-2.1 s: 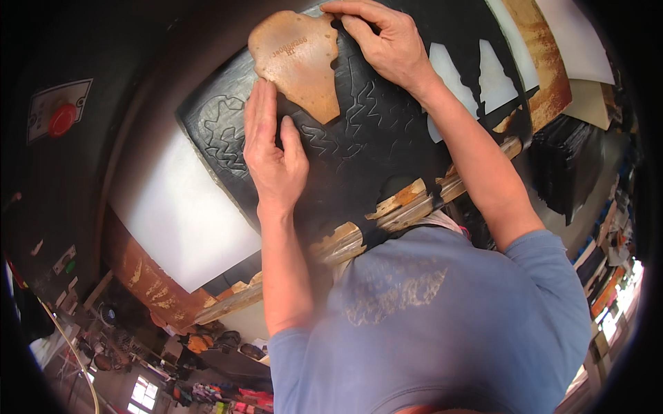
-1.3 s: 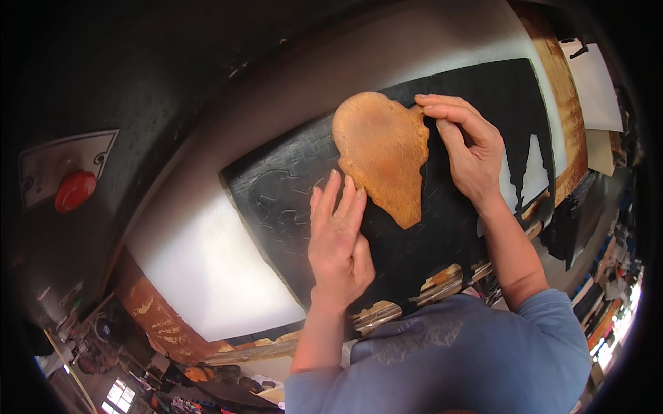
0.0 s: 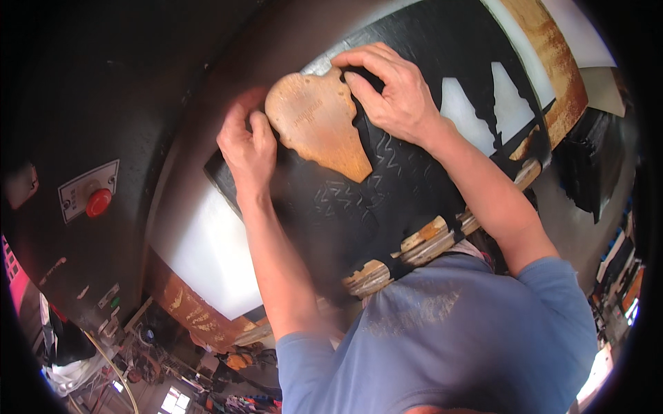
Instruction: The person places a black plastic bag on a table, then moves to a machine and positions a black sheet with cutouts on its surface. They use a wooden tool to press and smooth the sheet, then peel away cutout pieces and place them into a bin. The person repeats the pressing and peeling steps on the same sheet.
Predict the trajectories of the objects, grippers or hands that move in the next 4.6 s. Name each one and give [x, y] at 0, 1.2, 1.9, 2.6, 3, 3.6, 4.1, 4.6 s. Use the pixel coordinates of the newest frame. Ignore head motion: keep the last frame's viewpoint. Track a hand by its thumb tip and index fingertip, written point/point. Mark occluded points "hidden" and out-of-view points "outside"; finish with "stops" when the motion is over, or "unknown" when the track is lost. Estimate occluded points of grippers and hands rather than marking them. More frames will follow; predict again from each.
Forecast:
wooden cutting die: [316, 120] [298, 120] [299, 118] [397, 51] [391, 55] [382, 62] [382, 72] [370, 73]
left hand: [251, 111]/[260, 91] [264, 125]/[249, 103] [254, 138]/[255, 113] [265, 135]/[259, 111] [263, 132]/[259, 109] [265, 128]/[256, 103] [345, 74]/[342, 45] [330, 93]/[324, 63]
right hand: [351, 74]/[341, 62] [348, 70]/[331, 54] [310, 178]/[313, 103] [404, 98]/[412, 44] [395, 96]/[413, 47] [436, 43]/[431, 17] [446, 44]/[429, 26] [477, 41]/[463, 23]

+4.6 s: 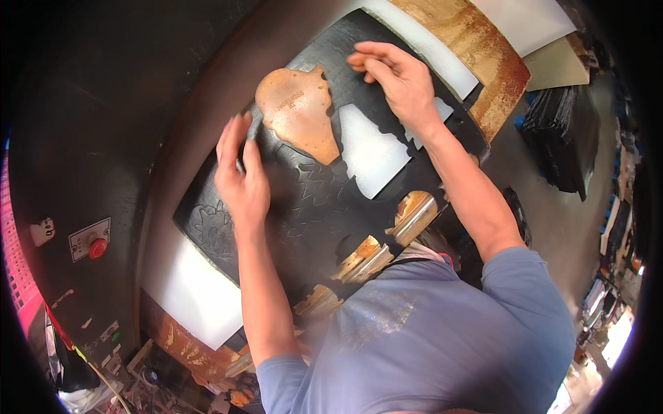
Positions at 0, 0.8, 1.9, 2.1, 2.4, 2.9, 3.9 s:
wooden cutting die: [297, 110] [297, 110] [297, 110] [297, 110] [262, 152] [269, 152] [287, 124]
large black sheet with cutouts: [326, 176] [322, 179] [326, 172] [305, 174] [288, 200] stops
white cutting board: [192, 290] [218, 311] [219, 316] [213, 306] [200, 291] stops
worn wooden sliding tabletop: [352, 271] [359, 244] [358, 228] [352, 235] [317, 272] stops
left hand: [250, 146]/[242, 122] [346, 251]/[345, 252] [344, 243]/[338, 252] [342, 250]/[337, 257] [275, 242]/[274, 237] [241, 183]/[234, 169] [267, 170]/[267, 143]
right hand: [368, 62]/[355, 49] [414, 20]/[408, 28] [419, 152]/[420, 150] [414, 132]/[414, 125] [271, 179]/[265, 129] [256, 175]/[252, 134] [300, 99]/[295, 93]

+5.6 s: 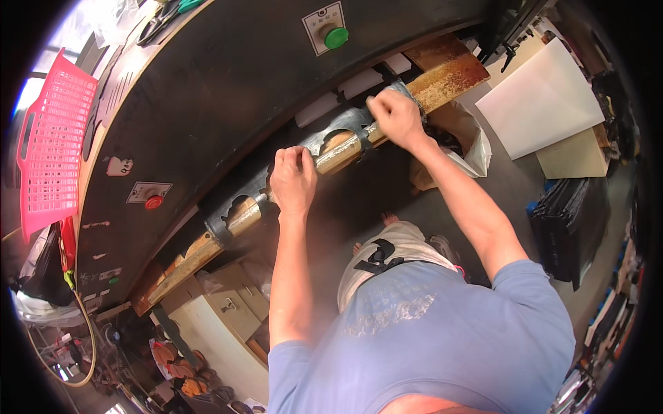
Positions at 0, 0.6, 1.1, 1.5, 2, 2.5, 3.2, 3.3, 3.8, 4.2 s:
wooden cutting die: hidden hidden [343, 95] [366, 115] [413, 104] [415, 118] [372, 120] stops
large black sheet with cutouts: [311, 140] [297, 151] [292, 191] [290, 213] [316, 208] [306, 204] [282, 196] [277, 195] [272, 194] [272, 185]
bunch of black cutout pieces: hidden hidden hidden [227, 220] [227, 220] [227, 220] [224, 213] [224, 212] [227, 209] [227, 203]
white cutting board: [176, 230] [175, 230] [187, 244] [183, 251] stops
worn wooden sliding tabletop: [321, 166] [293, 184] [318, 249] [322, 284] stops
left hand: [308, 153]/[304, 152] [304, 156]/[301, 155] [344, 220]/[340, 218] [335, 260]/[332, 257] [234, 252]/[222, 245] [223, 248]/[228, 240] [217, 239]/[225, 229] stops
right hand: [369, 92]/[380, 101] [362, 121]/[374, 125] [346, 114]/[361, 74] [360, 119]/[368, 85] [405, 106]/[413, 75] [407, 121]/[411, 89] [244, 245]/[221, 217] [241, 244]/[219, 213] [236, 214]/[220, 201] [229, 207]/[225, 198]

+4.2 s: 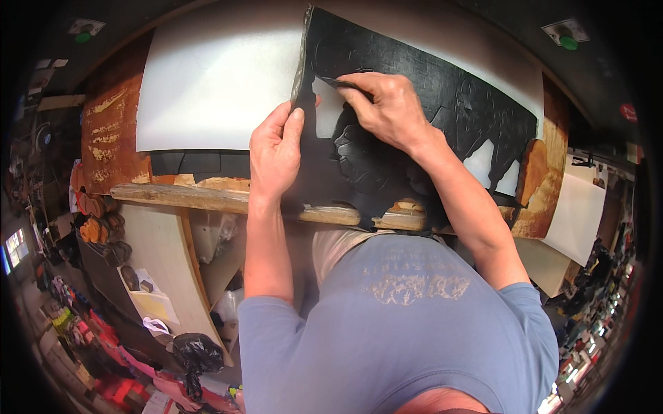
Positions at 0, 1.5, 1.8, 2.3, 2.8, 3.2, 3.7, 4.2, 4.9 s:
large black sheet with cutouts: [427, 119] [409, 111] [407, 114] [408, 112] [408, 117] stops
bunch of black cutout pieces: [337, 81] [337, 64] [347, 86] [288, 81] [300, 62] [334, 17] [335, 55] [355, 116] [359, 133]
left hand: [299, 110]/[311, 101] [326, 38]/[335, 38] [318, 58]/[335, 55] [237, 62]/[253, 54] [254, 43]/[270, 36] outside [292, 37]/[301, 20] [325, 119]/[332, 100] [320, 116]/[307, 94]
right hand: [344, 89]/[343, 75] [358, 23]/[365, 18] [353, 25]/[359, 22] [353, 22]/[359, 15] [354, 50]/[354, 46] [379, 18]/[372, 17] [363, 91]/[352, 86] [401, 113]/[391, 99] [375, 109]/[375, 90]

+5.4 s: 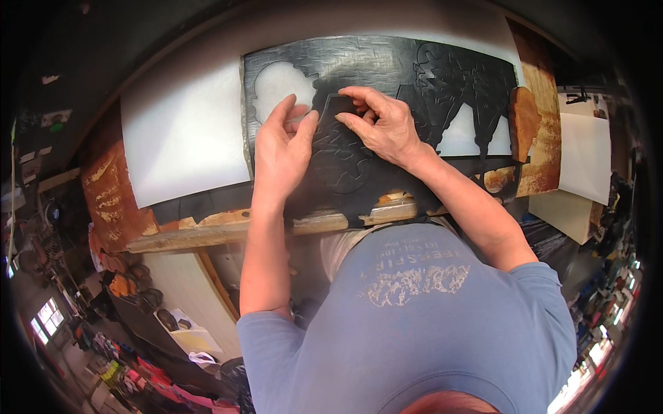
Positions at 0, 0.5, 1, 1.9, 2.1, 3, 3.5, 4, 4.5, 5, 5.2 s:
bunch of black cutout pieces: [337, 143] [339, 135] [346, 176] [409, 138] [410, 139] [405, 138] [412, 164] [434, 154] [487, 131] [443, 75] [429, 73]
left hand: [315, 115]/[295, 99] [334, 107]/[322, 88] [323, 178]/[323, 159] [349, 133]/[345, 128] [365, 135]/[363, 125] [371, 113]/[379, 109] [352, 122]/[364, 121] [430, 162]/[439, 141] [454, 186]/[474, 154] [412, 104]/[408, 104] [410, 98]/[408, 96]
right hand: [342, 119]/[343, 93] [342, 124]/[345, 88] [338, 183]/[328, 154] [418, 139]/[418, 133] [421, 140]/[430, 133] [413, 144]/[428, 123] [431, 163]/[436, 153] [461, 154]/[467, 133] [504, 133]/[489, 130] [447, 86]/[457, 62] [431, 84]/[443, 63]

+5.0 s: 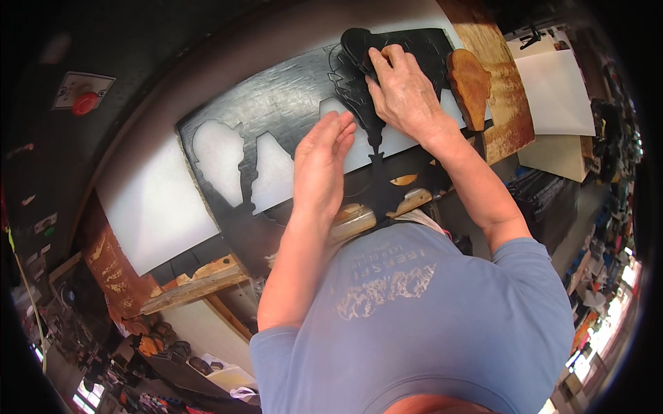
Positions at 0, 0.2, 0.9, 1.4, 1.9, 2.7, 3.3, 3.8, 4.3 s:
large black sheet with cutouts: [311, 140] [311, 140] [316, 133] [323, 137] [326, 131] [338, 137] [338, 137] [337, 130] [324, 129]
bunch of black cutout pieces: [365, 70] [349, 75] [360, 66] [405, 69] [405, 75] [502, 54] [409, 48] [418, 47] [434, 45]
left hand: [334, 117]/[338, 114] [333, 110]/[338, 105] [328, 110]/[353, 96] [366, 115]/[374, 107] [382, 128]/[380, 125] [352, 117]/[346, 105] [385, 58]/[383, 62] [387, 56]/[395, 58] [393, 78]/[391, 67]
right hand: [373, 81]/[374, 52] [355, 85]/[361, 58] [367, 86]/[368, 57] [410, 82]/[408, 76] [404, 95]/[409, 94] [495, 71]/[497, 77] [427, 76]/[425, 59] [414, 70]/[430, 48] [440, 65]/[440, 59]

